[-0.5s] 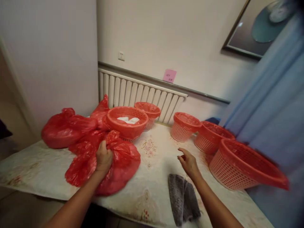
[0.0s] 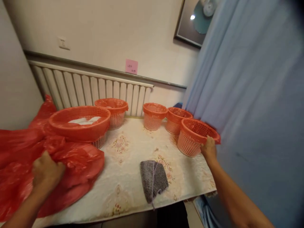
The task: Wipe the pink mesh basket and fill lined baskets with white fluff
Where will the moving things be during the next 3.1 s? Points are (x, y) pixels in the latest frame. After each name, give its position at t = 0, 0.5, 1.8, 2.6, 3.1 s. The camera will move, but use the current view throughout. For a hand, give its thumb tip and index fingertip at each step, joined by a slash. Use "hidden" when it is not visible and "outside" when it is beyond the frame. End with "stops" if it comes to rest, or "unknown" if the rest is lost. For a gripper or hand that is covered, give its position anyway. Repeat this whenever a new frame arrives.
large pink mesh basket: (196, 137) (195, 138) (130, 164) (128, 164) (126, 167)
red plastic bag of white fluff: (67, 174) (74, 171) outside stops
empty red plastic liner bag: (199, 131) (199, 132) (126, 162) (125, 160) (123, 159)
left hand: (61, 162)/(56, 157) (78, 178)/(77, 169) (84, 193)/(83, 195) (90, 192)/(87, 193) (64, 181)/(56, 179)
right hand: (203, 144)/(207, 136) (203, 144)/(201, 145) (152, 192)/(144, 194) (134, 179)/(133, 183) (133, 175)/(134, 181)

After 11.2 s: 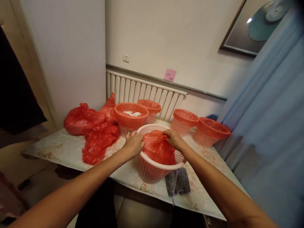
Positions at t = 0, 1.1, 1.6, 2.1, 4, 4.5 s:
red plastic bag of white fluff: (158, 148) (164, 149) (168, 150) (159, 146) (158, 144) (161, 145)
left hand: (144, 142)/(146, 138) (178, 192)/(178, 199) (166, 130)/(164, 125) (152, 125)/(152, 126) (137, 129)/(137, 127) (153, 144)/(155, 146)
right hand: (168, 139)/(161, 138) (184, 128)/(183, 129) (173, 122)/(172, 118) (184, 130)/(185, 130) (184, 132)/(184, 132) (170, 153)/(167, 152)

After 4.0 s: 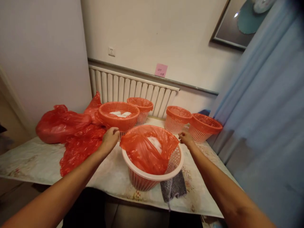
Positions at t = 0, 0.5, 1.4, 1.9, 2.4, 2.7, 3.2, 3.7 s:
large pink mesh basket: (151, 160) (151, 160) (151, 160) (152, 159) (151, 158) (128, 153) (94, 151) (90, 149)
red plastic bag of white fluff: (150, 148) (152, 148) (150, 150) (152, 154) (152, 153) (132, 148) (100, 146) (95, 147)
left hand: (124, 133)/(124, 131) (142, 152)/(145, 154) (141, 177)/(139, 181) (141, 185)/(143, 192) (109, 188)/(111, 182) (92, 192)/(95, 183) (80, 192)/(79, 183) (86, 188)/(87, 183)
right hand: (178, 132)/(177, 132) (163, 157)/(160, 156) (181, 160)/(176, 162) (183, 177)/(177, 179) (172, 171)/(169, 170) (148, 164)/(146, 166) (119, 158)/(114, 159) (124, 157)/(122, 143)

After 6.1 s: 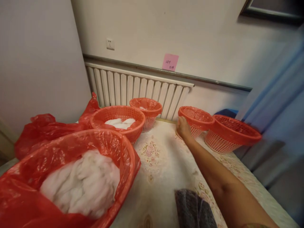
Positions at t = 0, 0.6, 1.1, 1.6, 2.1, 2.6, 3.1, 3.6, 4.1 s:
small pink mesh basket: (195, 122) (191, 123) (181, 158) (200, 188) (199, 217) (191, 204) (198, 216) (193, 221) (193, 221)
empty red plastic liner bag: (196, 117) (193, 117) (188, 155) (211, 202) outside outside outside outside outside
right hand: (179, 123)/(178, 117) (195, 127)/(194, 128) (202, 176)/(201, 180) outside outside outside outside (260, 199)/(263, 201) (212, 149)/(217, 153)

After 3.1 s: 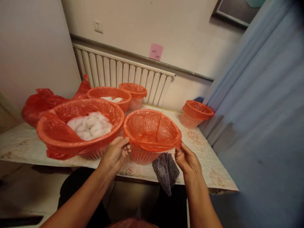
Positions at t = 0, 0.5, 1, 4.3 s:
empty red plastic liner bag: (152, 131) (152, 131) (148, 127) (66, 169)
left hand: (131, 139)/(126, 141) (134, 129)/(133, 130) (136, 133)/(136, 135) (66, 169)/(60, 137)
right hand: (179, 144)/(181, 141) (179, 127)/(182, 130) (164, 109)/(167, 111) unknown

